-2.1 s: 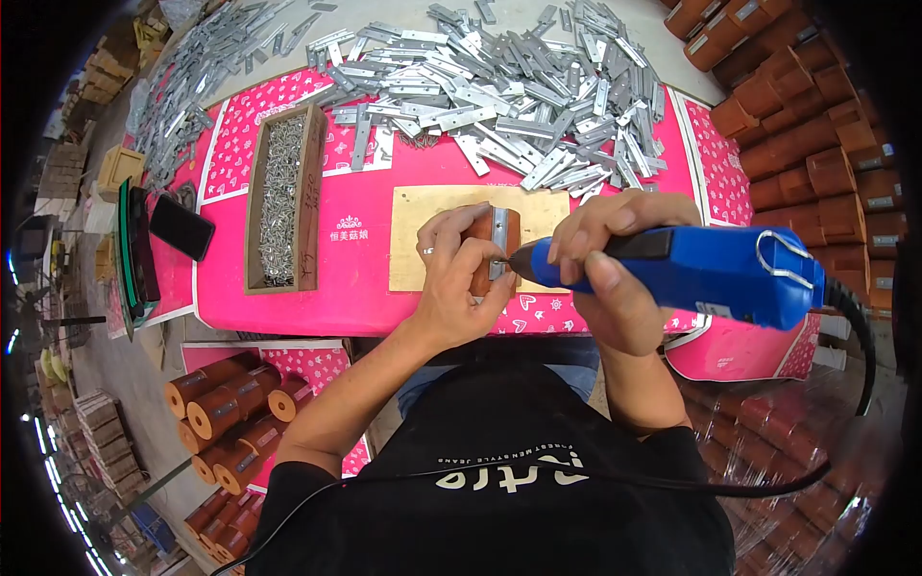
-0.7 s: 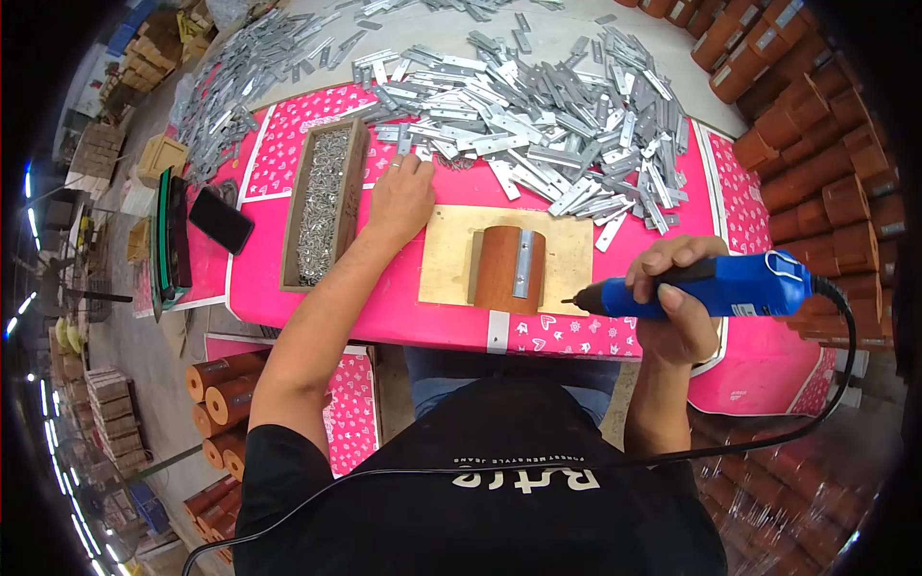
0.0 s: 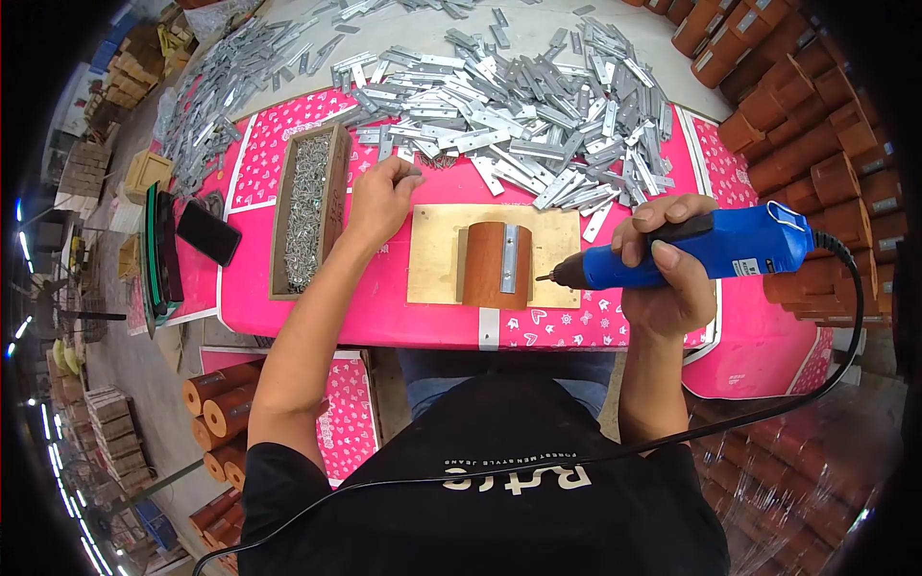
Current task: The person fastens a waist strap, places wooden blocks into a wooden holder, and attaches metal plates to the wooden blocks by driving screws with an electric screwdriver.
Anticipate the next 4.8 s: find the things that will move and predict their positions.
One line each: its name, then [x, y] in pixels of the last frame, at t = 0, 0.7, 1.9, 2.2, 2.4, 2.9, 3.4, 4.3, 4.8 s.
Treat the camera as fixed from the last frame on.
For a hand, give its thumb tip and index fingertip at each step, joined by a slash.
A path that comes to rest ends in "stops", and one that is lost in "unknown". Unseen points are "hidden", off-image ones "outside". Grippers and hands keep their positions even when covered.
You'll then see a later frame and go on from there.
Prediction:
blue electric screwdriver: [689, 251] [698, 243] [700, 234] [694, 219] [692, 214] [671, 204] [649, 194] [705, 308] [581, 290]
brown cylindrical wooden block: [497, 264] [497, 264] [497, 264] [497, 264] [497, 264] [506, 267] [501, 264] [486, 338] [275, 458]
left hand: [418, 180]/[411, 176] [514, 263]/[516, 226] [515, 259]/[505, 255] [520, 254]/[513, 246] [522, 257]/[520, 241] [520, 254]/[516, 236] [517, 253]/[512, 233] [496, 369]/[454, 310] [306, 449]/[270, 446]
right hand: [666, 256]/[677, 206] [715, 243]/[729, 189] [710, 235]/[718, 178] [703, 214]/[707, 166] [683, 207]/[690, 160] [632, 194]/[647, 156] [590, 193]/[606, 150] [702, 316]/[720, 271] [601, 288]/[587, 234]

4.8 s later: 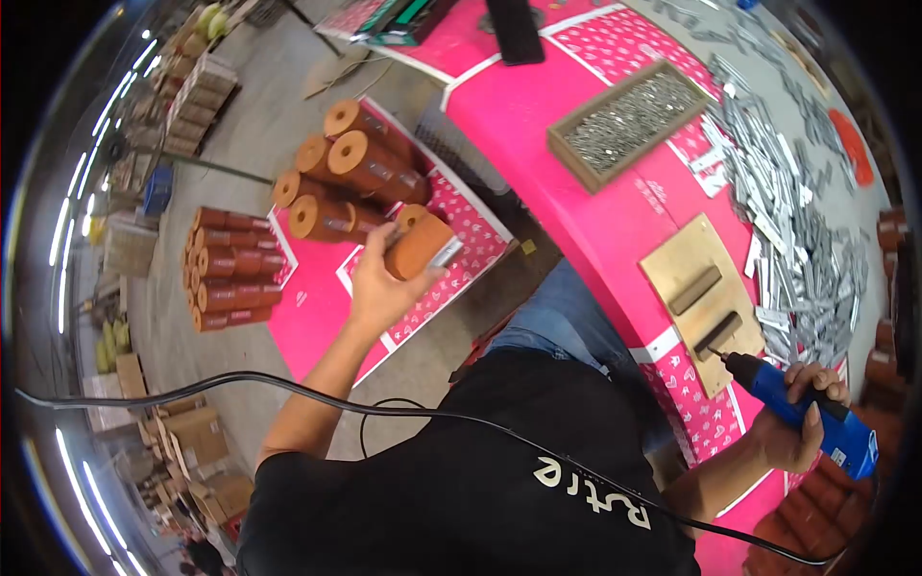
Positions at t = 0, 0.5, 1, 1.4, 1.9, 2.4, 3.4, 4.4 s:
blue electric screwdriver: [801, 408] [791, 411] [789, 405] [807, 478] outside outside [788, 501] [791, 463]
brown cylindrical wooden block: [422, 248] [412, 224] [403, 220] [412, 221] hidden hidden [410, 219] [410, 219]
brown cylindrical wooden block: hidden hidden hidden hidden hidden hidden [756, 327] [731, 316]
left hand: [437, 269]/[402, 229] [415, 225]/[412, 201] [431, 227]/[421, 220] [446, 242]/[431, 219] [811, 491]/[826, 484] unknown
right hand: [811, 419]/[831, 387] [792, 412]/[814, 383] [780, 399]/[807, 369] [802, 461]/[823, 454] [752, 567]/[759, 574] outside [784, 482]/[801, 476] [786, 423]/[805, 427]

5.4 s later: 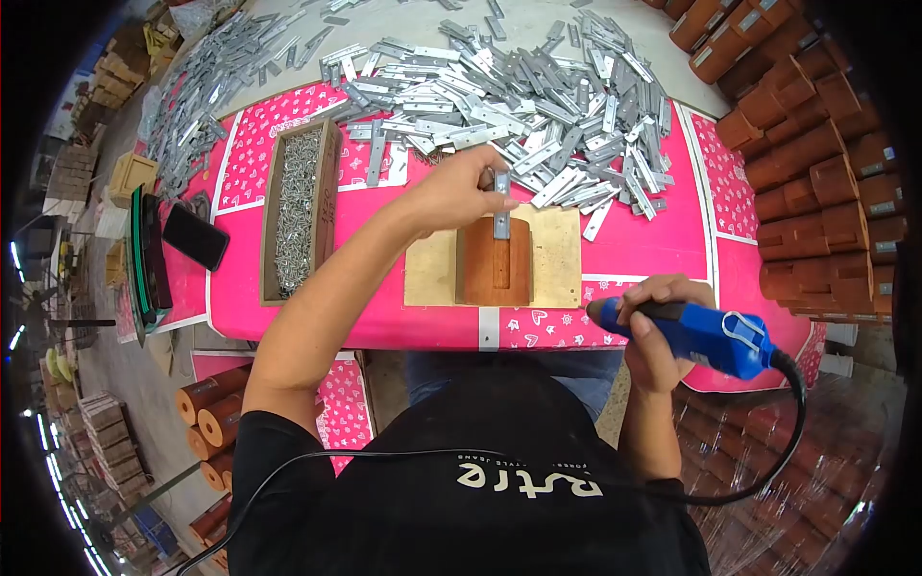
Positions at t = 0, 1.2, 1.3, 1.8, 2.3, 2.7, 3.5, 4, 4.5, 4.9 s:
blue electric screwdriver: [687, 330] [732, 297] [736, 291] [641, 233] [625, 209] [615, 199] [586, 175] [556, 185] [523, 155] [666, 202]
silver metal plate: [501, 206] [498, 251] stops
left hand: [514, 207]/[502, 186] [436, 197]/[445, 187] [459, 218]/[467, 214] [483, 289]/[473, 275] [474, 283]/[474, 270] [486, 279]/[479, 274] [507, 255]/[496, 229] [504, 250]/[489, 216] [503, 249]/[491, 212] [411, 187]/[399, 170]
right hand: [635, 317]/[670, 290] [686, 292]/[718, 239] [710, 289]/[748, 231] [684, 225]/[678, 143] [669, 192]/[653, 115] [637, 183]/[622, 104] [513, 190]/[536, 120] [473, 209]/[493, 141] [445, 207]/[442, 154] [671, 238]/[691, 149]

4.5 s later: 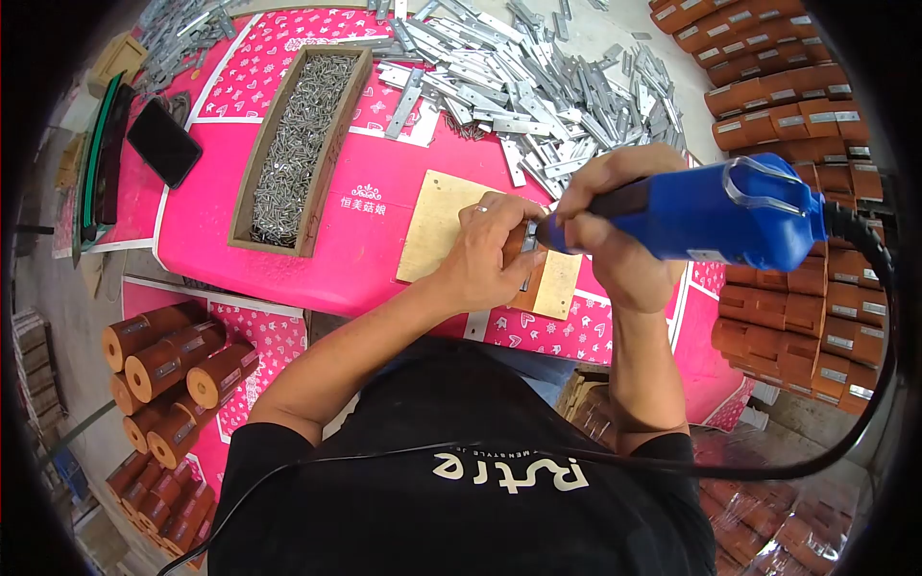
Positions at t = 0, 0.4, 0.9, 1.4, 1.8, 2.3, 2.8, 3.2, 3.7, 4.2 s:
blue electric screwdriver: [684, 216] [767, 305] [745, 312] [734, 309] [733, 303] [725, 300] [702, 278] [669, 273] [722, 344] [708, 327]
left hand: [538, 254]/[541, 214] [449, 155]/[440, 133] [497, 202]/[492, 191] [524, 293]/[527, 267] [517, 290]/[520, 268] [531, 290]/[543, 260] [525, 290]/[536, 253] [526, 299]/[530, 265] [519, 330]/[511, 226] [503, 298]/[522, 200]
right hand: [573, 217]/[600, 167] [759, 330]/[795, 280] [763, 321]/[784, 278] [751, 316]/[770, 263] [754, 312]/[773, 257] [664, 297]/[700, 237] [621, 271]/[659, 210] [609, 278]/[638, 215] [673, 394]/[715, 333] [698, 329]/[712, 298]

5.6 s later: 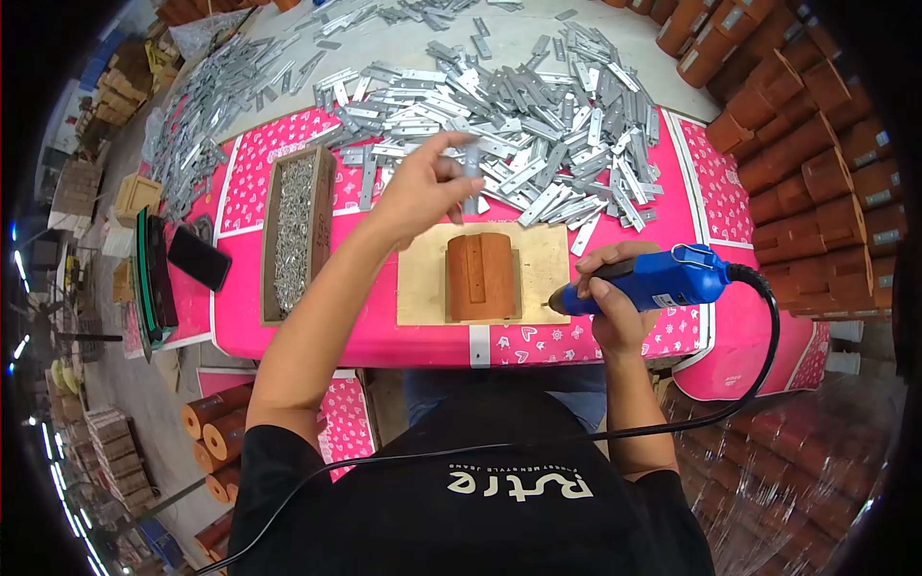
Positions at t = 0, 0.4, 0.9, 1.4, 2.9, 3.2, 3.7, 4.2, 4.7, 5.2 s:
blue electric screwdriver: [645, 282] [599, 257] [629, 266] [627, 277] [609, 254] [611, 242] [606, 224] [616, 228] [616, 205] [586, 184]
silver metal plate: [471, 176] [471, 242] [485, 261] [455, 266] [455, 266] [455, 266] [460, 264] [471, 259] stops
small screw: hidden hidden hidden hidden [451, 266] [452, 270] [492, 249] [496, 259] [476, 250] [442, 255]
left hand: [480, 185]/[476, 148] [464, 228]/[466, 186] [479, 256]/[483, 215] [375, 184]/[364, 172] [429, 251]/[445, 272] [438, 257]/[451, 281] [484, 289]/[453, 215] [487, 302]/[472, 225] [483, 281]/[471, 229] [485, 281]/[471, 233]
right hand: [595, 283]/[612, 251] [558, 276]/[599, 248] [574, 287]/[593, 258] [583, 280]/[606, 244] [666, 255]/[673, 180] [666, 229]/[662, 172] [648, 197]/[637, 186] [663, 200]/[650, 184] [646, 172]/[646, 154] [577, 162]/[582, 126]

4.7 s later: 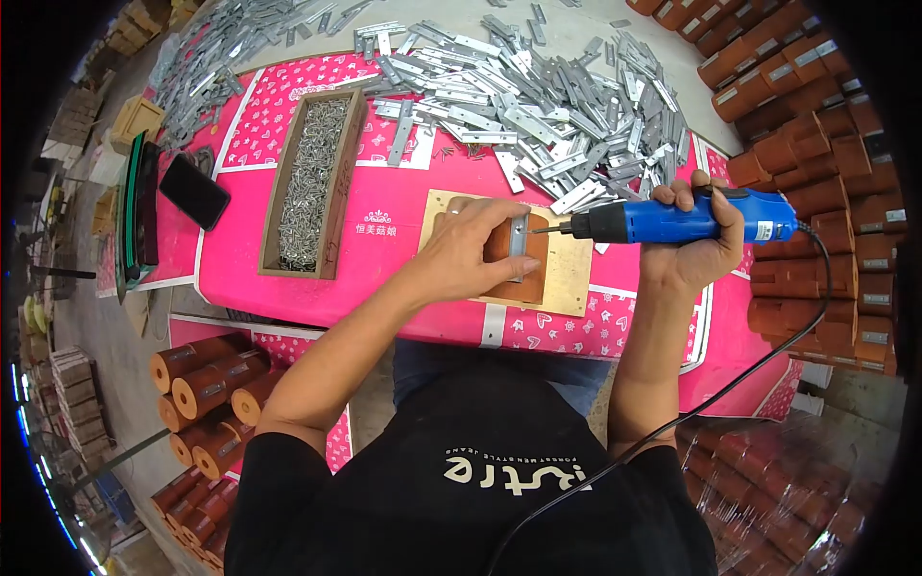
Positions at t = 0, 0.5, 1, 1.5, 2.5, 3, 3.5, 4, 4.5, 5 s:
blue electric screwdriver: [683, 220] [685, 199] [632, 146] [592, 137] [734, 278] [726, 277] [722, 254] [681, 223] [679, 214] [641, 180]
left hand: [529, 265]/[522, 209] [529, 265]/[522, 214] [527, 266]/[517, 215] [525, 268]/[516, 213] [433, 162]/[427, 157] [446, 169]/[460, 158] [480, 208]/[476, 200] [496, 282]/[492, 265] [502, 282]/[495, 263] [509, 282]/[511, 250]
right hand: [718, 200]/[717, 182] [685, 178]/[691, 146] [547, 150]/[565, 97] [499, 164]/[519, 119] [730, 287]/[743, 235] [716, 283]/[731, 233] [746, 253]/[751, 199] [713, 215]/[714, 153] [710, 200]/[706, 140] [568, 200]/[582, 128]

